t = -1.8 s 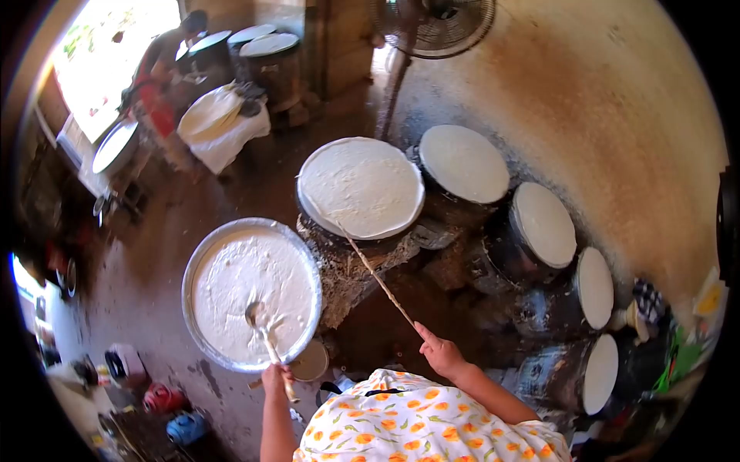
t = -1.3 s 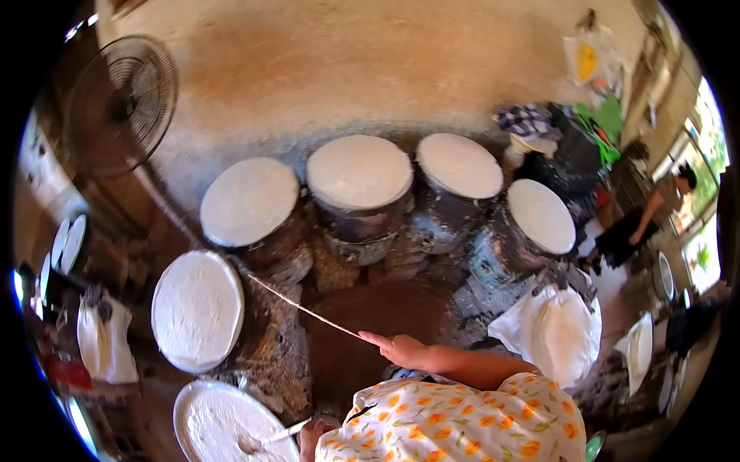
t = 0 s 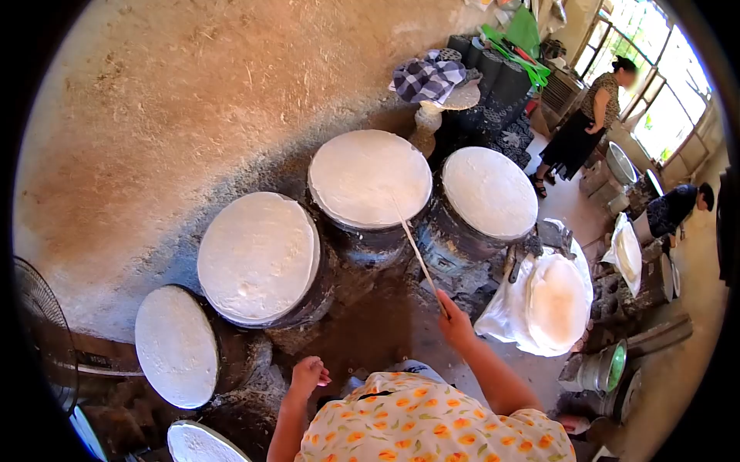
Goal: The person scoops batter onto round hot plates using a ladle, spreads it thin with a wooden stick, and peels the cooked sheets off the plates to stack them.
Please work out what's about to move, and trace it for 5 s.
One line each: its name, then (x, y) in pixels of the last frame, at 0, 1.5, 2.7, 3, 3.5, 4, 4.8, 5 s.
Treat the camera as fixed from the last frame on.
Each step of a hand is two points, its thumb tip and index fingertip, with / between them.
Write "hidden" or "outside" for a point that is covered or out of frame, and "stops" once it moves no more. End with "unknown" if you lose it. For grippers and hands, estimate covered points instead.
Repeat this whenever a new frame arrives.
flat wooden spreading stick: (424, 268) (484, 253) (460, 236) (502, 246) (561, 367) (564, 334) (311, 358) (281, 423)
thin round cooked sheet: (370, 178) (370, 178) (394, 90) (488, 136) (586, 278) (558, 292) stops
left hand: (322, 365)/(323, 360) (398, 301)/(398, 303) (364, 90)/(363, 91) (465, 146)/(466, 143) (574, 237)/(574, 238) (527, 286)/(526, 286) outside outside
right hand: (444, 317)/(441, 290) (505, 293)/(498, 269) (486, 299)/(483, 275) (507, 311)/(513, 289) (527, 392)/(540, 387) (530, 380)/(541, 371) (402, 350)/(379, 355) (364, 405)/(339, 415)

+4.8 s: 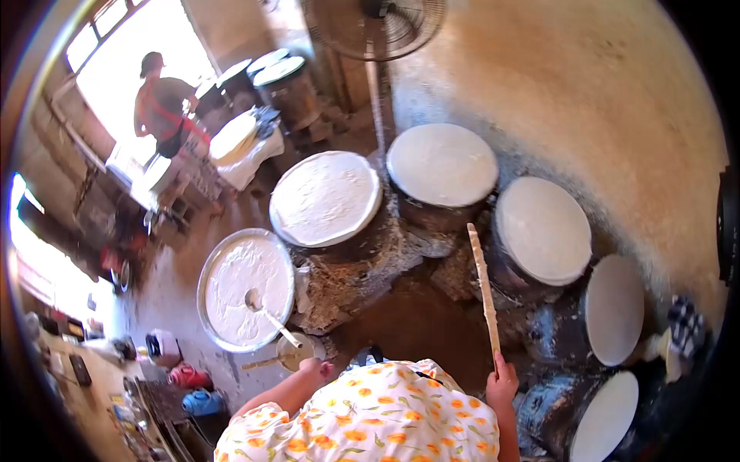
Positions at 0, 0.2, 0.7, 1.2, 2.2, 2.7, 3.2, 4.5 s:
metal ladle with wooden handle: (272, 318) (269, 321) (236, 317) (248, 284) (211, 307) (336, 205) (650, 296) (652, 305)
flat wooden spreading stick: (486, 295) (417, 269) (344, 257) (362, 257) (333, 258) (422, 239) (628, 330) (614, 366)
left hand: (321, 357)/(324, 359) (295, 343)/(307, 349) (251, 335)/(253, 341) (250, 296)/(258, 293) (217, 323)/(223, 321) (319, 246)/(315, 251) (624, 311)/(621, 317) (624, 299)/(636, 293)
right hand: (496, 374)/(497, 354) (448, 346)/(440, 324) (389, 316)/(373, 296) (402, 322)/(389, 301) (391, 311)/(374, 294) (447, 331)/(442, 308) (585, 392)/(605, 376) (562, 407)/(581, 398)

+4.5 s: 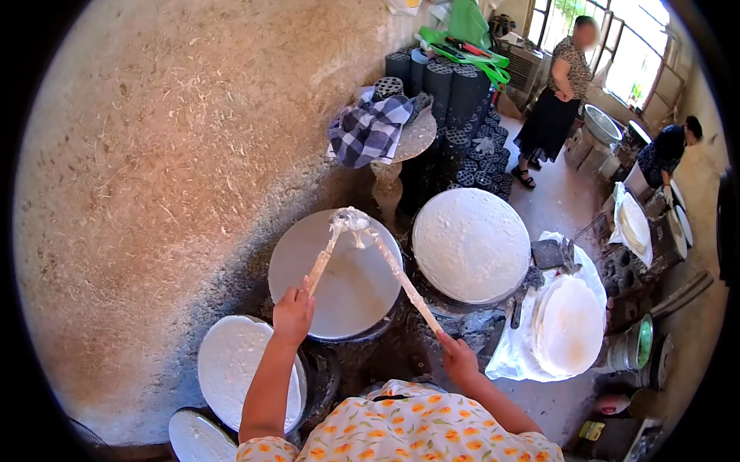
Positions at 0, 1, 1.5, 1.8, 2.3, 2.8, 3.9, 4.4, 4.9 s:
metal ladle with wooden handle: (323, 261) (246, 261) (262, 287) (259, 290) (256, 299) (247, 313) (260, 334) (269, 348) (283, 368)
flat wooden spreading stick: (402, 280) (370, 252) (366, 258) (321, 275) (322, 278) (316, 285) (324, 267) (334, 305) (376, 305)
left hand: (313, 301)/(306, 280) (247, 300)/(261, 300) (265, 324)/(275, 325) (264, 326)/(273, 327) (264, 335)/(274, 337) (259, 348)/(268, 347) (281, 369)/(291, 373) (293, 378)/(304, 379) (310, 400)/(322, 401)
right hand: (448, 353)/(440, 333) (405, 307)/(394, 285) (403, 320)/(392, 297) (366, 314)/(348, 295) (371, 315)/(352, 298) (371, 311)/(349, 299) (390, 282)/(368, 277) (407, 288)/(379, 290) (448, 292)/(425, 296)

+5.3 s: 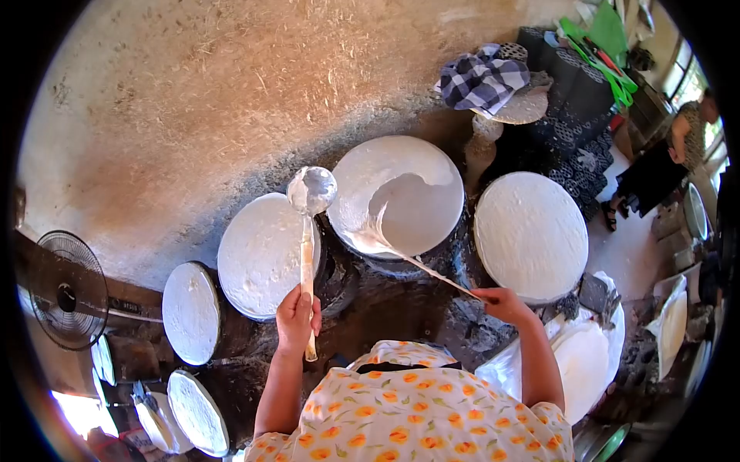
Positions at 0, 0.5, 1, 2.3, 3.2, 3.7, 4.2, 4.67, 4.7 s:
metal ladle with wooden handle: (308, 252) (270, 271) (279, 272) (316, 248) (324, 249) (323, 259) (323, 262) (316, 263) (316, 263)
flat wooden spreading stick: (419, 264) (420, 269) (434, 274) (456, 196) (413, 204) (407, 219) (403, 227) (406, 208) (400, 215)
left hand: (306, 293)/(316, 302) (267, 310)/(275, 318) (272, 308)/(278, 318) (309, 288)/(316, 296) (314, 286)/(320, 298) (312, 293)/(317, 306) (313, 296)/(318, 304) (308, 295)/(312, 305) (307, 295)/(312, 305)
right hand: (485, 306)/(467, 293) (446, 343)/(436, 320) (444, 346)/(445, 328) (469, 266)/(466, 243) (431, 266)/(427, 236) (426, 269)/(419, 241) (430, 282)/(421, 256) (425, 270)/(420, 244) (424, 273)/(418, 248)

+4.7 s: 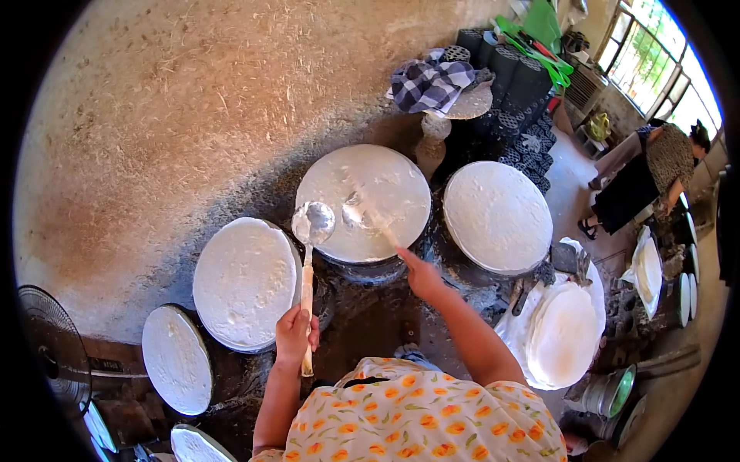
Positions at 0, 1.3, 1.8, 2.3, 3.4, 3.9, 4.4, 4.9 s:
metal ladle with wooden handle: (308, 277) (331, 231) (315, 253) (298, 271) (261, 271) (154, 375) outside outside
flat wooden spreading stick: (377, 217) (396, 213) (400, 231) (349, 245) (380, 205) (362, 221) (281, 308) (238, 415)
left hand: (306, 311)/(312, 321) (335, 254)/(337, 261) (322, 278)/(327, 283) (303, 300)/(311, 299) (260, 309)/(275, 299) (177, 415)/(180, 397) outside outside
right hand: (410, 268)/(400, 245) (425, 259)/(412, 234) (431, 282)/(416, 257) (423, 306)/(403, 286) (428, 247)/(409, 227) (415, 263)/(395, 242) (345, 321)/(317, 309) (285, 414)/(258, 408)

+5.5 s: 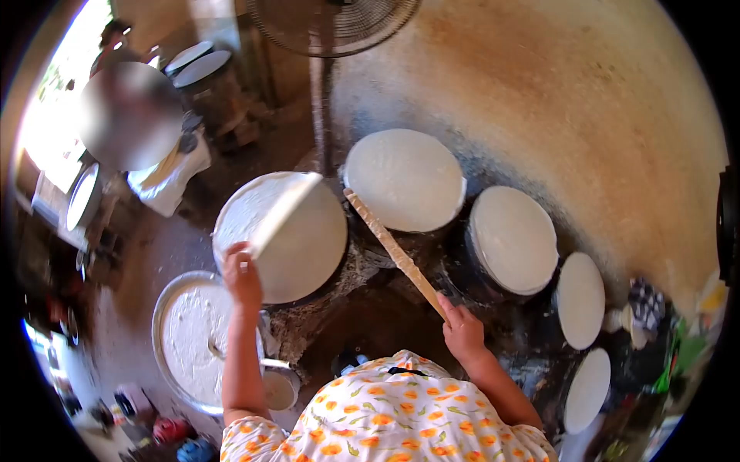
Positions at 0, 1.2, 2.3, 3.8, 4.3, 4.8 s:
flat wooden spreading stick: (400, 258) outside (463, 388) (289, 427) (289, 424) (280, 423)
thin round cooked sheet: (283, 215) outside hidden hidden hidden hidden
left hand: (248, 260)/(249, 261) outside (472, 451)/(470, 438) (290, 427)/(295, 426) (285, 419)/(290, 418) (281, 424)/(284, 421)
right hand: (448, 323)/(440, 297) outside (470, 443)/(483, 427) (279, 373)/(273, 369) (286, 384)/(280, 374) (275, 385)/(268, 381)

